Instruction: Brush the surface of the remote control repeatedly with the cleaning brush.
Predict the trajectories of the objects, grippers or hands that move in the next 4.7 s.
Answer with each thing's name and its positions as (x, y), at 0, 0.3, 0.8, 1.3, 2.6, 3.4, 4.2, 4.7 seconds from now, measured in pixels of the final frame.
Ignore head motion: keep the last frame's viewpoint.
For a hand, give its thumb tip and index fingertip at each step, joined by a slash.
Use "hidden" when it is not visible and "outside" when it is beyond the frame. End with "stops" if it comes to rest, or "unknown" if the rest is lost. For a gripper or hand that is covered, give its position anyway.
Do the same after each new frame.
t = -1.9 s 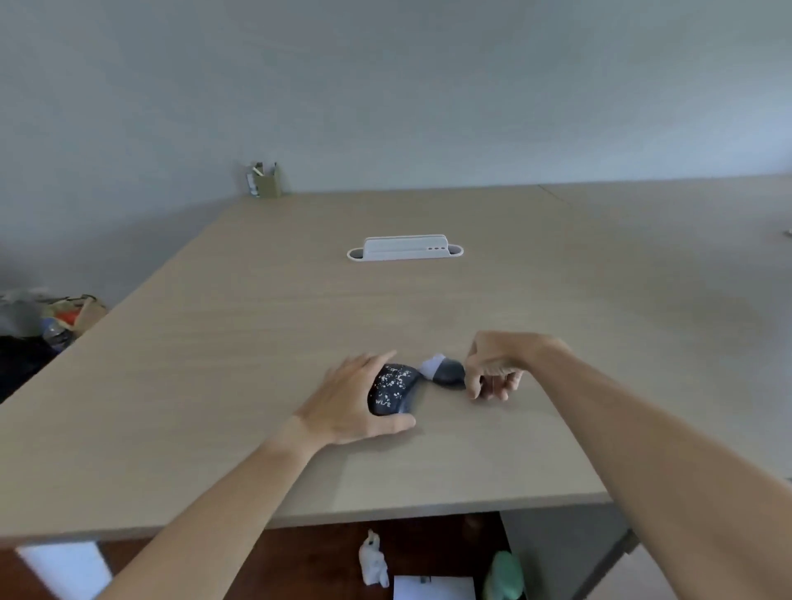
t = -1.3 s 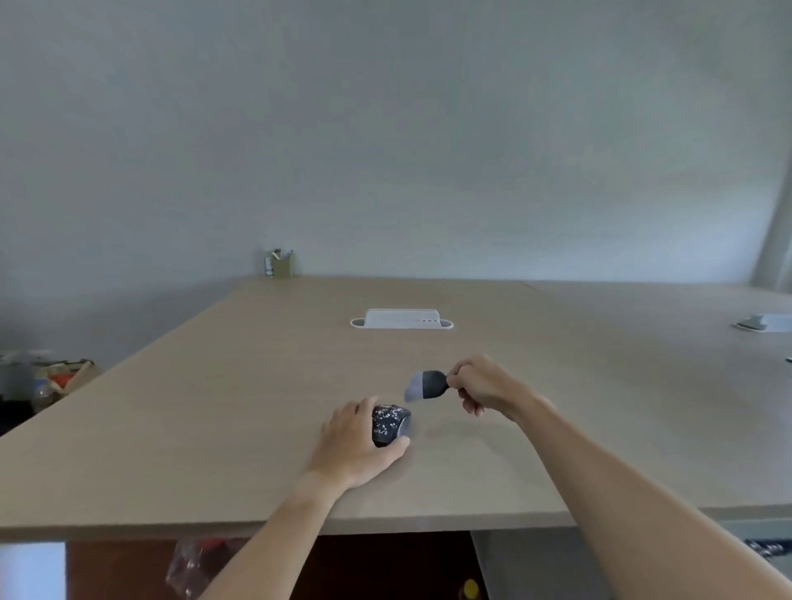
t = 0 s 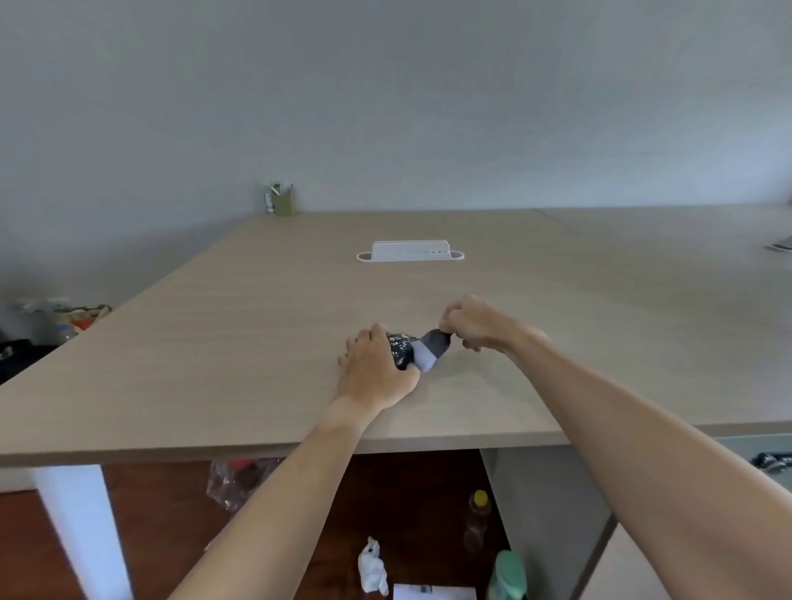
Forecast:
black cleaning brush with pale bristles: (436, 343) (433, 327) (427, 326) (412, 328) (437, 318) (434, 325) (424, 330) (429, 324)
left hand: (411, 361)/(391, 339) (409, 363)/(391, 337) (405, 363)/(392, 338) (403, 363)/(389, 344) (403, 361)/(390, 337) (422, 355)/(400, 332) (427, 361)/(394, 336) (433, 362)/(390, 335)
right hand: (451, 327)/(448, 330) (449, 310)/(448, 318) (444, 312)/(440, 314) (426, 313)/(427, 321) (457, 300)/(465, 302) (451, 308)/(460, 310) (442, 318)/(455, 312) (446, 309)/(449, 316)

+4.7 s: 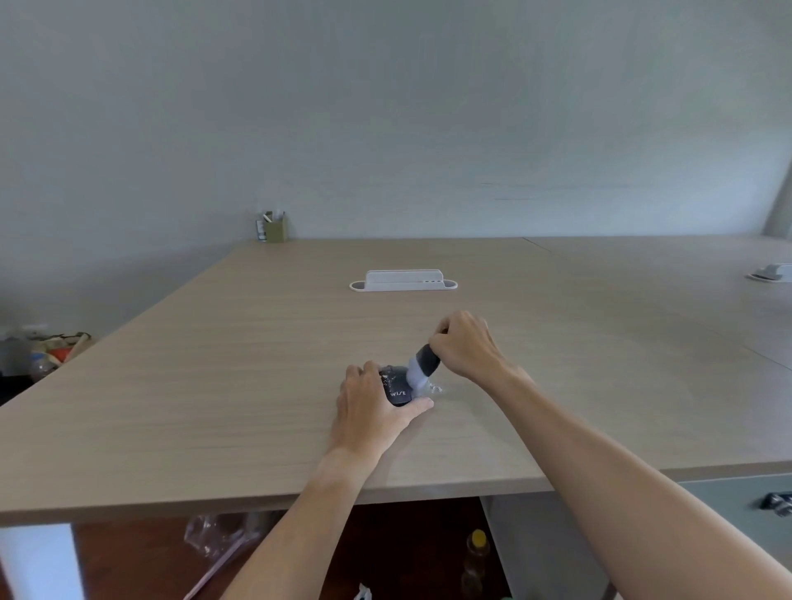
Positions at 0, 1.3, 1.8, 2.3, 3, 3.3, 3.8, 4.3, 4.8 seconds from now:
black cleaning brush with pale bristles: (427, 360) (428, 356) (416, 364) (425, 362) (418, 362) (424, 354) (413, 351) (403, 348) (391, 355)
left hand: (433, 401)/(387, 372) (422, 401)/(392, 359) (417, 401)/(396, 354) (418, 397)/(394, 365) (383, 394)/(383, 364) (384, 394)/(383, 365) (389, 392)/(379, 368) (389, 395)/(371, 355) (392, 397)/(372, 350)
right hand: (445, 345)/(447, 352) (447, 341)/(436, 348) (434, 350)/(427, 361) (444, 347)/(441, 354) (436, 351)/(426, 358) (442, 339)/(435, 344) (434, 336)/(424, 343) (426, 338)/(426, 344) (410, 342)/(404, 351)

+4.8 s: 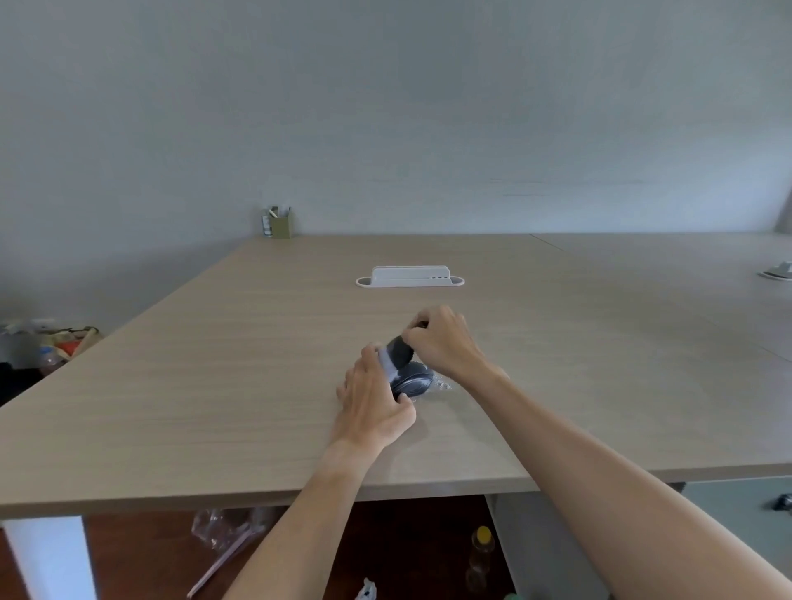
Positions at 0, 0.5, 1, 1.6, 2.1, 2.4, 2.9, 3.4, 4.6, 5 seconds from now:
black cleaning brush with pale bristles: (400, 351) (419, 348) (411, 351) (422, 357) (431, 350) (418, 364) (425, 356) (429, 351) stops
left hand: (400, 393)/(381, 347) (406, 391)/(375, 343) (406, 389)/(377, 342) (408, 392)/(384, 351) (413, 388)/(400, 361) (420, 387)/(395, 363) (426, 392)/(394, 361) (415, 394)/(405, 362) (414, 397)/(403, 359) (420, 398)/(395, 357)
right hand: (419, 339)/(413, 347) (438, 335)/(434, 340) (430, 336)/(422, 343) (440, 345)/(433, 354) (449, 336)/(440, 341) (435, 350)/(424, 358) (446, 340)/(432, 346) (449, 338)/(437, 342) stops

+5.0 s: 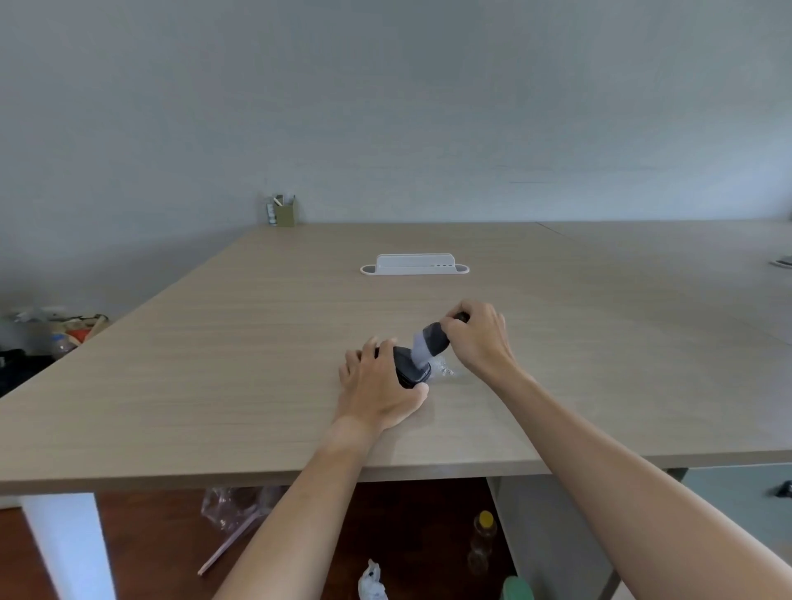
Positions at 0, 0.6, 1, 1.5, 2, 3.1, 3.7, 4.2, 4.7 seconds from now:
black cleaning brush with pale bristles: (436, 338) (429, 347) (430, 348) (436, 339) (430, 330) (420, 335) (433, 342) (433, 335) (420, 337)
left hand: (422, 383)/(398, 342) (429, 377)/(392, 345) (418, 376)/(389, 344) (402, 375)/(389, 347) (401, 376)/(382, 341) (391, 380)/(383, 342) (393, 383)/(400, 348) (403, 379)/(398, 348) (412, 378)/(395, 353)
right hand: (455, 325)/(444, 332) (449, 335)/(436, 343) (448, 338)/(438, 345) (453, 328)/(446, 332) (448, 321)/(441, 328) (433, 323)/(426, 326) (446, 331)/(439, 333) (448, 324)/(441, 326) (435, 323)/(428, 328)

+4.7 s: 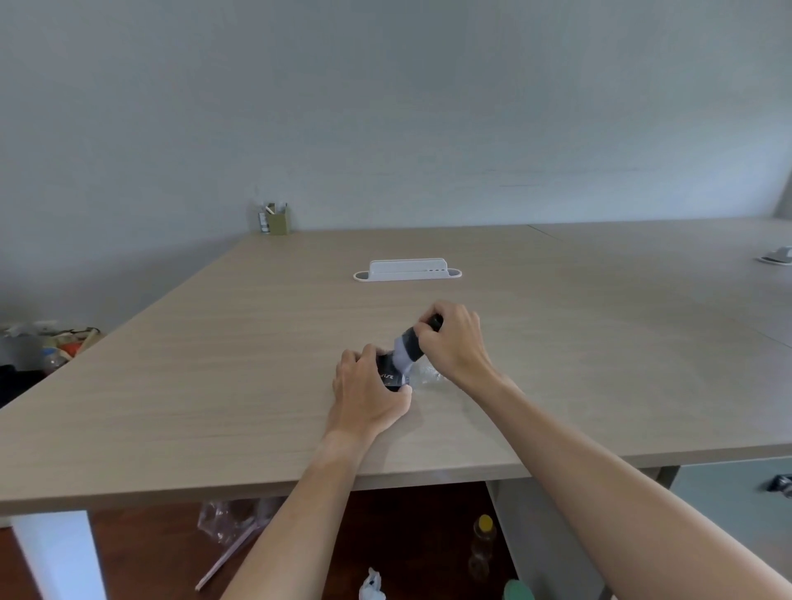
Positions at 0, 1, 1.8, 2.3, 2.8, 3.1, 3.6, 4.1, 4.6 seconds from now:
black cleaning brush with pale bristles: (413, 343) (399, 359) (414, 342) (400, 351) (408, 351) (394, 350) (405, 352) (429, 347) (432, 341)
left hand: (406, 384)/(389, 359) (426, 386)/(395, 366) (411, 382)/(388, 361) (423, 377)/(388, 366) (418, 375)/(390, 364) (424, 374)/(383, 343) (418, 376)/(381, 336) (404, 387)/(400, 355) (408, 380)/(397, 355)
right hand: (428, 328)/(420, 333) (413, 344)/(405, 351) (427, 330)/(420, 334) (419, 336)/(407, 345) (428, 342)/(424, 349) (412, 334)/(403, 343) (421, 335)/(411, 344) (448, 334)/(434, 338) (451, 330)/(440, 335)

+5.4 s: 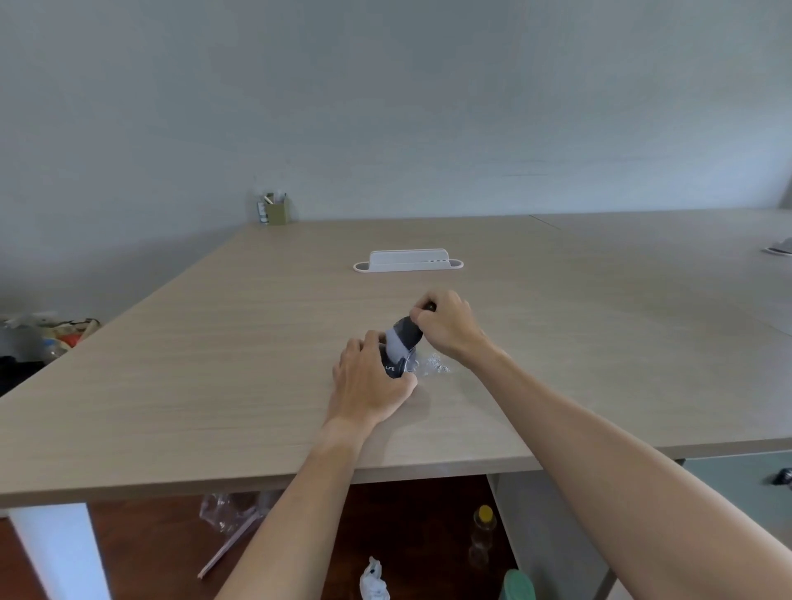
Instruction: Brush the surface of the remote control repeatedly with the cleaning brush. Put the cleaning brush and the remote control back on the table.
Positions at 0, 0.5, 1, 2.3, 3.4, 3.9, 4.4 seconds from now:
black cleaning brush with pale bristles: (407, 332) (417, 328) (417, 319) (419, 327) (418, 347) (451, 328) (445, 357)
left hand: (408, 373)/(393, 345) (392, 371)/(378, 332) (384, 372)/(374, 326) (392, 365)/(377, 331) (403, 371)/(393, 342) stops
right hand: (425, 312)/(416, 322) (427, 309)/(422, 315) (431, 301)/(424, 307) (433, 309)/(424, 319) (431, 330)/(425, 337) (473, 336)/(461, 340) (458, 376)/(449, 381)

